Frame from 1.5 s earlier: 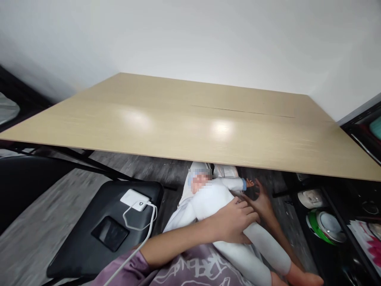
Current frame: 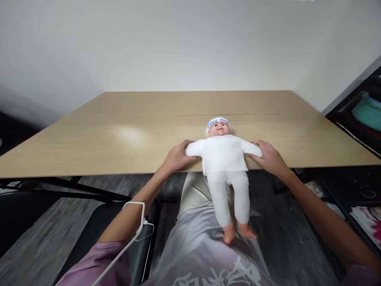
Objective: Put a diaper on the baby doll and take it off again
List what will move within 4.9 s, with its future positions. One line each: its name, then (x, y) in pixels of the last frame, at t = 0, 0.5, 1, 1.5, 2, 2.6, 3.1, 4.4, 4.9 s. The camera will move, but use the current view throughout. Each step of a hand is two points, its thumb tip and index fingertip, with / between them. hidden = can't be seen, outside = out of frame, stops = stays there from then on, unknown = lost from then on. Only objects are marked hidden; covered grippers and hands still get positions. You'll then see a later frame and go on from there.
baby doll in white clothes: (226, 163) (218, 136) (215, 116) (214, 111) stops
white disposable diaper: (219, 180) (219, 180) (219, 180) (219, 180) (219, 180) (225, 196) (232, 206) (222, 180) (219, 172)
left hand: (197, 157)/(194, 144) (197, 132)/(188, 129) (197, 114)/(190, 109) (192, 113)/(188, 109) (198, 114)/(198, 108) (216, 190)/(214, 197) unknown
right hand: (249, 153)/(250, 145) (237, 131)/(240, 129) (235, 114)/(236, 111) (235, 113)/(237, 109) (229, 124)/(230, 113) (236, 190)/(238, 189) (237, 203)/(232, 193) (212, 165)/(211, 152) (211, 164)/(210, 151)

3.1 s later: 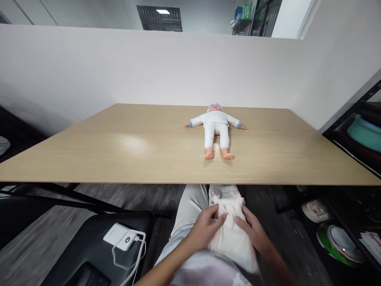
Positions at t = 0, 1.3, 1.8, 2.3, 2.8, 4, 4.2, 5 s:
baby doll in white clothes: (216, 122) (216, 122) (216, 122) (216, 122) (216, 122) (210, 115) (209, 114) (212, 120)
white disposable diaper: (230, 222) (221, 193) (218, 185) (219, 184) (215, 181) hidden hidden (211, 138)
right hand: (236, 219)/(231, 208) (212, 177)/(211, 163) (211, 176)/(210, 162) (212, 175)/(210, 163) (211, 179)/(208, 163) unknown

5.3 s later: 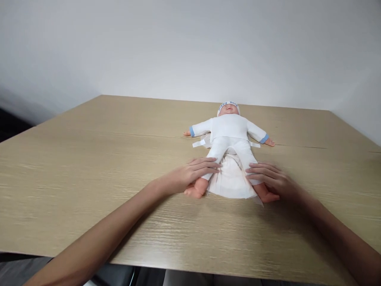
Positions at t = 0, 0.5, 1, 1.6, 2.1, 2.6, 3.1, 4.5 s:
baby doll in white clothes: (229, 133) (231, 134) (236, 148) stops
white disposable diaper: (230, 173) (231, 172) (236, 164) (232, 153) (236, 162) (233, 166) (233, 166) (231, 163)
left hand: (205, 183)/(223, 173) (207, 180)/(223, 174) (222, 162)/(217, 165) (224, 135)/(221, 142) (230, 134)/(227, 133) (256, 161)/(252, 150) (256, 162)/(251, 146) (207, 154)/(203, 150)
right hand: (260, 181)/(247, 178) (257, 187)/(246, 172) (254, 161)/(247, 163) (243, 136)/(241, 143) (263, 157)/(266, 159) (262, 163)/(271, 166) (261, 165)/(270, 166) (238, 151)/(238, 148)

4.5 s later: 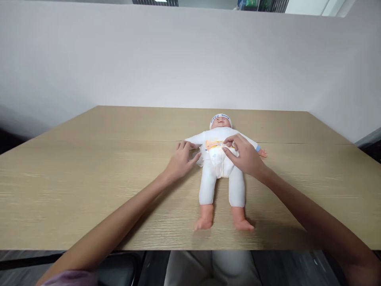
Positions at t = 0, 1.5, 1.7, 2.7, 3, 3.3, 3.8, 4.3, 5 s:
left hand: (200, 153)/(197, 151) (215, 142)/(211, 143) (216, 147)/(210, 145) (220, 175)/(214, 176) (220, 175)/(213, 177) (219, 174)/(211, 170) (219, 173)/(215, 169) (213, 166)/(213, 167) (202, 141)/(198, 134)
right hand: (225, 148)/(225, 146) (218, 144)/(222, 148) (220, 144)/(222, 142) (228, 178)/(230, 180) (227, 181)/(227, 178) (227, 178)/(231, 172) (230, 173)/(233, 175) (231, 170)/(234, 173) (241, 144)/(245, 135)

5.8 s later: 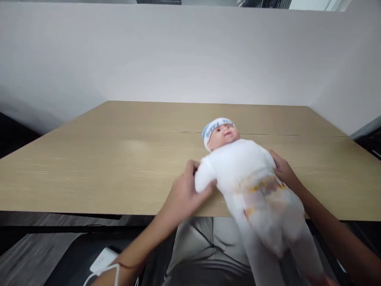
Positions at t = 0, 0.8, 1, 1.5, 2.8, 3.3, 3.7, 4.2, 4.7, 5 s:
baby doll in white clothes: (250, 183) outside outside outside outside outside outside outside outside outside
white disposable diaper: (269, 211) outside outside outside hidden hidden (231, 228) stops
left hand: (213, 182)/(203, 174) outside outside outside outside/(282, 284) outside outside outside outside (183, 285)/(178, 247)
right hand: (261, 163)/(255, 154) (243, 252)/(231, 239) (250, 272)/(248, 271) (253, 242)/(250, 242) unknown

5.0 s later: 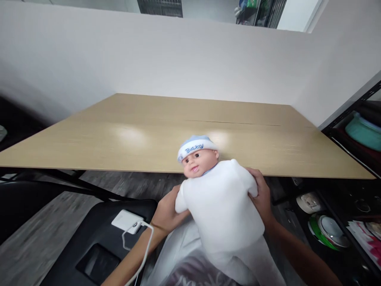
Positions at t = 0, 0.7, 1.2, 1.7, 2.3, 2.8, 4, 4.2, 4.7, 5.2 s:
baby doll in white clothes: (226, 218) (224, 170) (219, 134) (217, 121) (216, 117) (217, 117) stops
white disposable diaper: (222, 179) (222, 179) (222, 179) hidden hidden hidden (226, 191) (226, 195) (224, 198) (236, 189)
left hand: (190, 204)/(187, 185) (198, 162)/(192, 152) (201, 132)/(195, 130) (202, 120)/(195, 115) (194, 119)/(191, 114) (193, 119)/(191, 114) unknown
right hand: (243, 185)/(242, 173) (253, 164)/(251, 157) (238, 134)/(238, 131) (237, 123)/(237, 119) (238, 120)/(240, 116) (239, 123)/(241, 115) (242, 195)/(234, 190) (241, 197)/(238, 197) (229, 195)/(230, 198) (248, 212)/(249, 202)

